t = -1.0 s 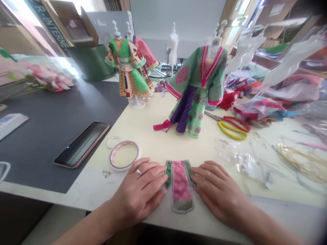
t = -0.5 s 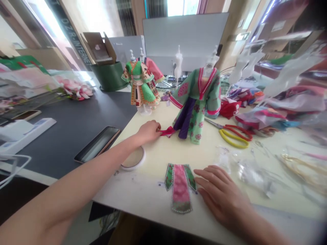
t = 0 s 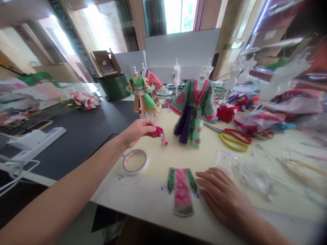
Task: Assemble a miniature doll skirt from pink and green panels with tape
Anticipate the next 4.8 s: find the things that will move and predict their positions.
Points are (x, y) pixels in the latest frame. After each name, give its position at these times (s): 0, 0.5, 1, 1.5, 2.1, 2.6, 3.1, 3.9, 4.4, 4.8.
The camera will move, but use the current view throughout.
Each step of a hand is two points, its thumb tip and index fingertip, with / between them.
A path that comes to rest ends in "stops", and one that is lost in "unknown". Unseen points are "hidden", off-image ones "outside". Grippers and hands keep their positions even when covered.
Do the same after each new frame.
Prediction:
magenta fabric waistband strip: (158, 132) (193, 167) (185, 199) (176, 221) (178, 200) (182, 166) (181, 162) (180, 161) (179, 163) (179, 164)
left hand: (158, 129)/(155, 130) (178, 178)/(179, 182) (169, 170)/(184, 168) (170, 210)/(173, 194) (171, 195)/(163, 196) (166, 163)/(163, 164) (164, 160)/(165, 154) (162, 159)/(164, 151) (162, 161)/(165, 153) (162, 161)/(165, 154)
right hand: (203, 189)/(195, 182) (198, 172)/(184, 157) (183, 212)/(169, 201) (189, 223)/(187, 230) (199, 201)/(201, 206) (201, 164)/(204, 173) (201, 159)/(206, 169) stops

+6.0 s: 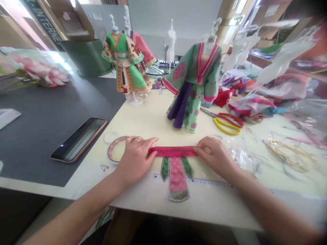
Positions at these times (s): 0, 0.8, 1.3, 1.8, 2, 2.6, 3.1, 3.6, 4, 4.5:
left hand: (155, 149)/(158, 141) (154, 148)/(159, 138) (154, 145)/(158, 134) (154, 147)/(159, 137) (154, 148)/(159, 137) (154, 148)/(159, 138) stops

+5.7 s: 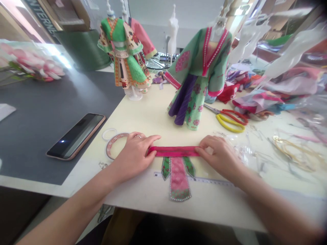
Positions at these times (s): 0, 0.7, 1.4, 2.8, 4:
left hand: (154, 148)/(161, 138) (154, 149)/(161, 138) (154, 150)/(162, 139) (154, 149)/(163, 138) (179, 191)/(179, 157)
right hand: (197, 147)/(202, 153) (198, 147)/(202, 153) (198, 147)/(202, 152) (197, 148)/(200, 144) (197, 147)/(199, 144)

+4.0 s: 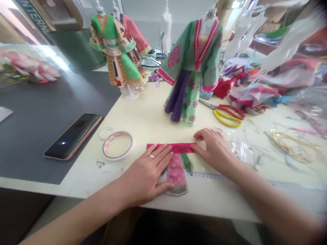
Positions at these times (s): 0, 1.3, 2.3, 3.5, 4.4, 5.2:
left hand: (175, 186)/(175, 154) (168, 189)/(172, 152) (176, 187)/(178, 153) (172, 184)/(175, 152) (156, 145)/(157, 149) (166, 149)/(172, 140)
right hand: (193, 143)/(195, 140) (181, 172)/(174, 149) (187, 166)/(174, 152) (181, 170)/(171, 153) (190, 144)/(189, 147) (184, 148)/(178, 151)

